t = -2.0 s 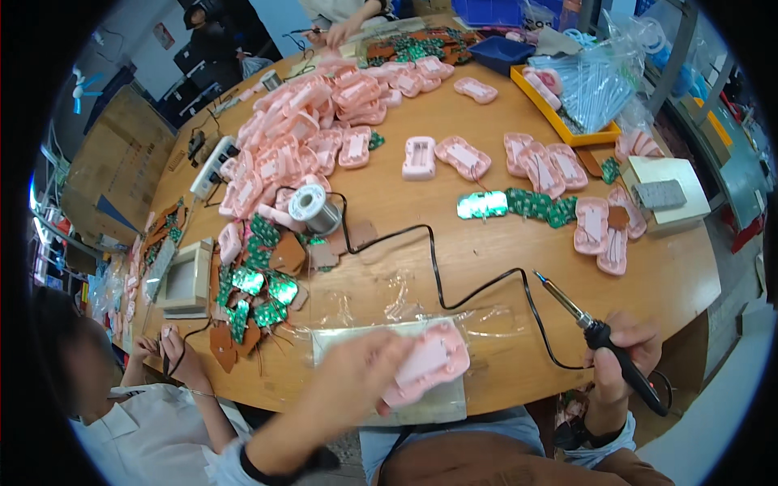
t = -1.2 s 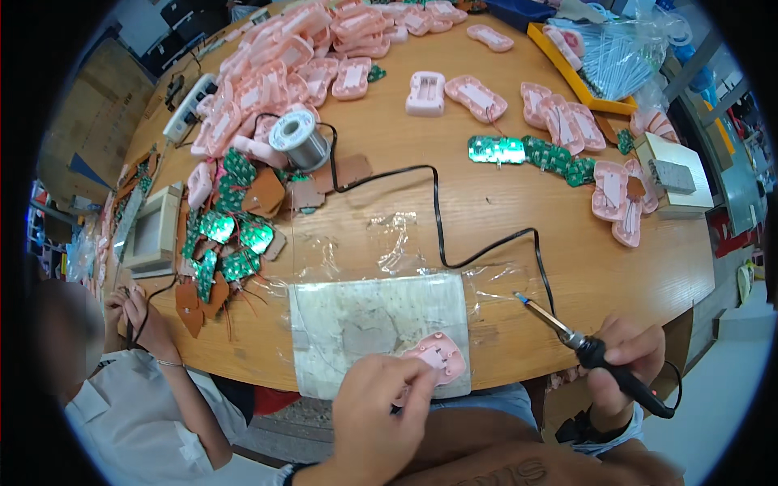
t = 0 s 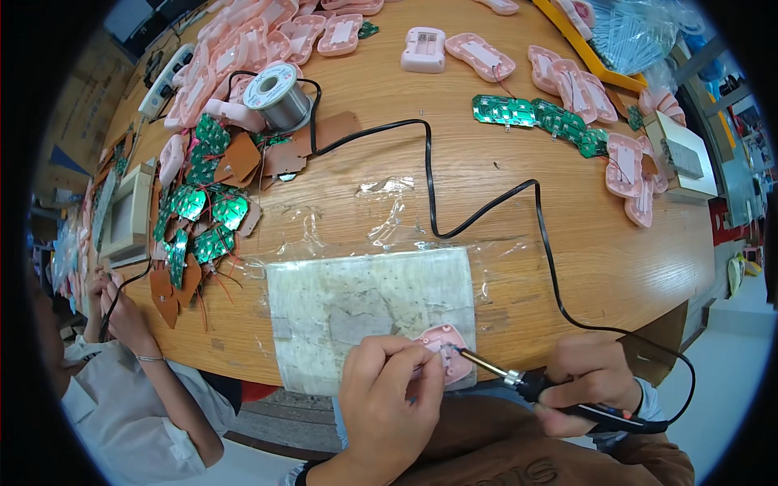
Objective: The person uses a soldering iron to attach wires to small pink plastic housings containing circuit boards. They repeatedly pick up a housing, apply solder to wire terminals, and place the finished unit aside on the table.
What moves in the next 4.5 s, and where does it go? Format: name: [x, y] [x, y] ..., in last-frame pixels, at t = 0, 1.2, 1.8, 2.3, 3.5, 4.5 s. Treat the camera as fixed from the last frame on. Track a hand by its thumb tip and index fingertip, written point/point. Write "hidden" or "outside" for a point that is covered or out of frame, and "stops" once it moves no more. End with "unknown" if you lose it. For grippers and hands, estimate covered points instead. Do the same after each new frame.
black soldering iron: [535, 386] [545, 396] [595, 333] [631, 294] [574, 304] [590, 380]
green circuit board with wires: hidden hidden [192, 205] [281, 276] [426, 411] [402, 397]
thin solder wire: [428, 352] hidden [375, 301] stops
left hand: [429, 359]/[423, 357] [413, 354]/[410, 347] [226, 231]/[222, 216] [191, 303]/[233, 277] [466, 403]/[457, 368] [429, 398]/[422, 392]
right hand: [532, 406]/[544, 399] [545, 412]/[565, 407] [591, 355]/[616, 336] [650, 352]/[645, 274] [487, 394]/[531, 367] [567, 416]/[616, 377]

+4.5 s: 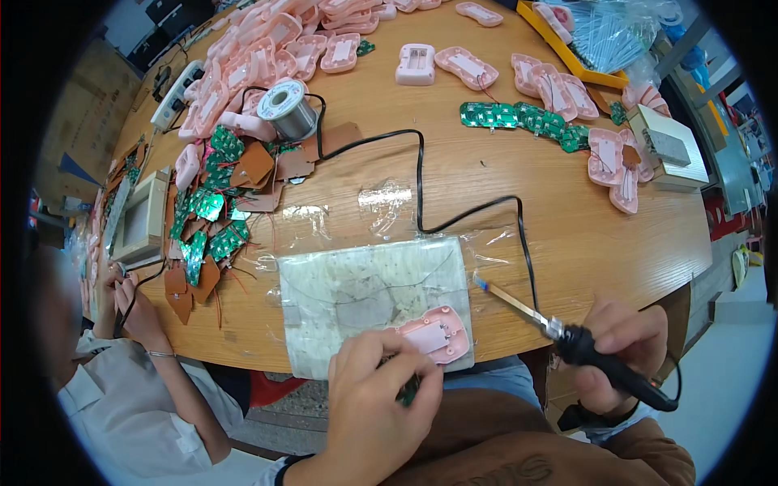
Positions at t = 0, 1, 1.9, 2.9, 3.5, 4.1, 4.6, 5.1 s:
black soldering iron: [577, 345] [543, 369] [527, 361] [573, 340] [680, 265] [651, 258] [644, 277] [623, 309]
pink plastic housing: [427, 339] [436, 338] [437, 339] [426, 344] [582, 123] stops
pink plastic housing: [467, 68] [467, 68] [467, 68] [467, 68] [467, 68] [409, 110] [417, 341] [422, 340]
green circuit board with wires: [406, 386] hidden hidden hidden [575, 162] stops
thin solder wire: [377, 292] [377, 292] [377, 292] hidden hidden hidden hidden [422, 316]
left hand: [429, 376]/[422, 369] [439, 355]/[434, 354] [438, 349]/[430, 355] [422, 365]/[414, 321] [519, 81]/[475, 39] [362, 80]/[398, 105] [387, 325]/[379, 308] [406, 341]/[400, 326]
right hand: [559, 383]/[602, 340] [537, 388]/[557, 372] [527, 382]/[541, 370] [568, 363]/[594, 343] [691, 282]/[691, 276] [661, 275]/[664, 264] [650, 294]/[663, 278] [626, 330]/[647, 306]

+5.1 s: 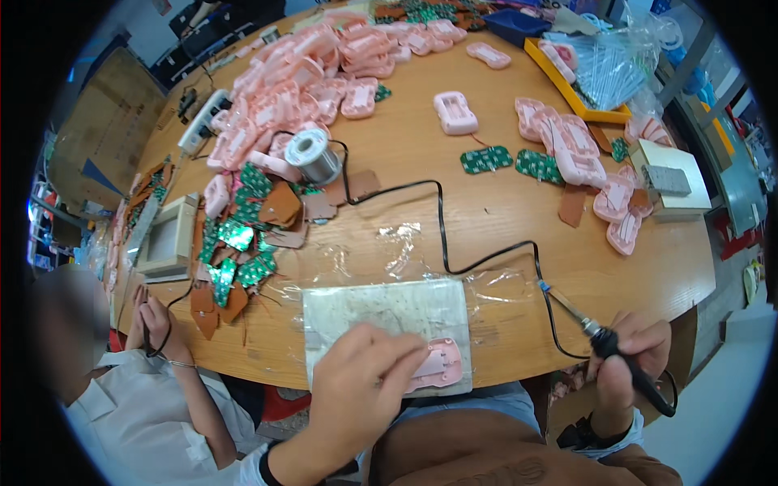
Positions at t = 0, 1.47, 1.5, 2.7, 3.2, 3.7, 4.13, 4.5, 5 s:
black soldering iron: [605, 343] [510, 398] [510, 398] [558, 375] [578, 330] [584, 318] [507, 302] [488, 323] [524, 301]
green circuit board with wires: hidden hidden hidden [229, 281] [214, 281] [238, 294] [408, 371] hidden hidden
thin solder wire: [428, 345] [439, 367] [439, 367] [433, 347] hidden hidden hidden hidden hidden
left hand: [412, 366]/[408, 353] [433, 376]/[430, 367] [433, 377]/[430, 368] [426, 363]/[423, 352] [245, 282]/[229, 275] [265, 317]/[236, 302] [418, 387]/[390, 347] [447, 368]/[444, 344] [477, 372]/[463, 354]
right hand: [607, 361]/[630, 340] [508, 414]/[517, 407] [507, 414]/[516, 407] [551, 396]/[576, 375] [581, 341]/[598, 331] [609, 354]/[605, 284] [455, 360]/[493, 326] [450, 373]/[472, 344] [484, 351]/[520, 326]

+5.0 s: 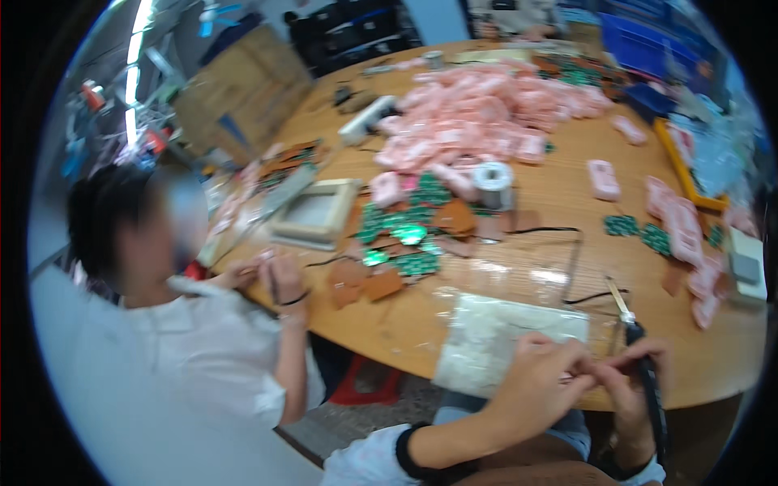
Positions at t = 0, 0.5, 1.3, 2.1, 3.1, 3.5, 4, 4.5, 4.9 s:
black soldering iron: [636, 335] [645, 332] [614, 416] [614, 417] [605, 411] [607, 410] [606, 409] [615, 406] [621, 406]
left hand: [589, 386]/[584, 369] [591, 375]/[590, 359] [543, 390]/[544, 384] [544, 394]/[544, 389] [547, 385]/[545, 382] [547, 383]/[546, 381] [547, 383]/[545, 381] [545, 383]/[542, 385] [545, 383]/[540, 385]
right hand: [598, 370]/[628, 354] [605, 362]/[639, 346] [607, 433]/[627, 416] [608, 431]/[624, 421] [599, 426]/[614, 417] [604, 426]/[616, 418] [600, 426]/[614, 416] [609, 422]/[625, 413] [615, 421]/[632, 410]

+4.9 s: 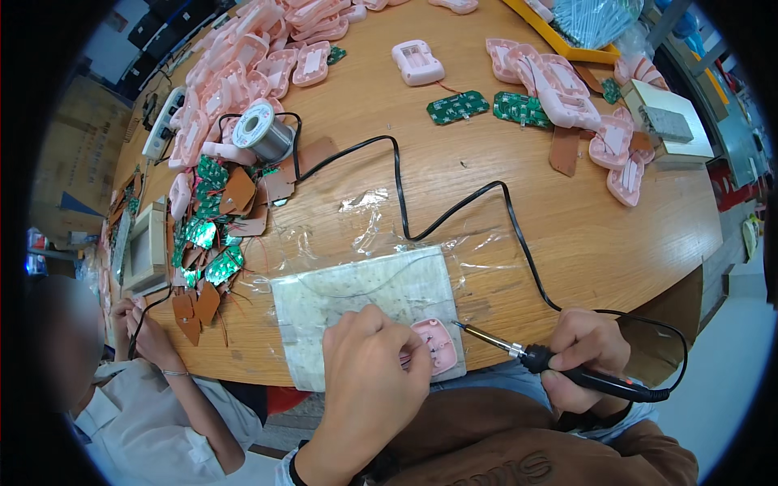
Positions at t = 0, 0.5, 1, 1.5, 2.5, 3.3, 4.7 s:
black soldering iron: [537, 358] [546, 349] [661, 310] [665, 272] [716, 307] [691, 292] [672, 237]
pink plastic housing: [570, 109] [570, 109] [570, 109] [570, 109] [644, 201] [672, 243] [672, 243]
pink plastic housing: [428, 347] [423, 354] [516, 144] [605, 110] [663, 249] hidden hidden
pink plastic housing: [417, 62] [417, 62] [417, 62] [414, 62] [587, 145] hidden hidden
green circuit board with wires: hidden hidden hidden [613, 163] [640, 294] hidden hidden
pink plastic housing: [611, 141] [611, 141] [611, 141] [611, 141] [666, 221] [702, 245] [702, 245]
left hand: [418, 352]/[413, 356] [425, 369]/[410, 345] [518, 192]/[470, 159] [444, 72]/[394, 51] [618, 219]/[601, 167] [573, 125]/[573, 88] [329, 76]/[311, 76]
right hand: [537, 378]/[557, 364] [546, 365]/[570, 350] [662, 335]/[680, 311] [673, 291]/[680, 278] [720, 331]/[723, 320] [693, 312]/[700, 302] [684, 253]/[684, 251]

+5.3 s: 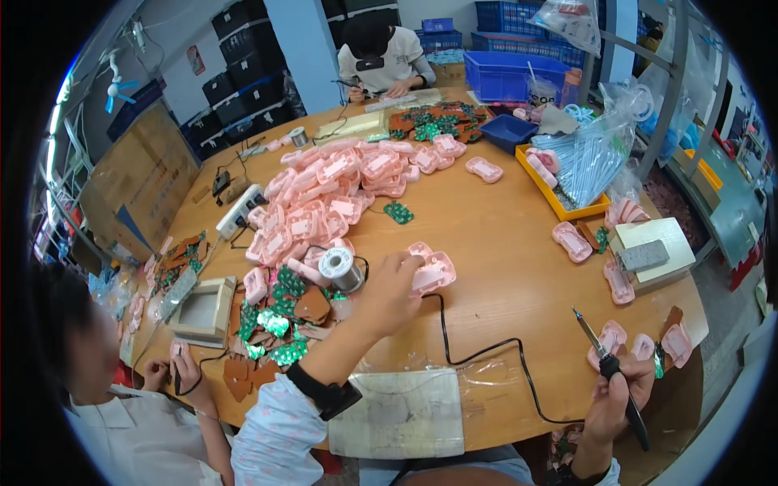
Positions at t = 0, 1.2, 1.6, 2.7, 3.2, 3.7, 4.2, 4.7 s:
black soldering iron: [610, 367] [564, 377] [579, 370] [574, 373] [483, 396] [531, 403] [508, 427] [507, 425]
pink plastic housing: [430, 275] [458, 407] [432, 411] [432, 411] [432, 411] [439, 407] stops
left hand: [421, 293]/[423, 263] [454, 389]/[451, 387] [420, 368]/[420, 372] [166, 437]/[162, 436] [446, 436]/[443, 427] [436, 420]/[430, 417] stops
right hand: [619, 376]/[627, 368] [570, 389]/[583, 379] [585, 378]/[596, 370] [584, 383]/[592, 371] [462, 431]/[475, 413] [519, 433]/[548, 400] [506, 446]/[515, 430] [506, 442]/[515, 427]

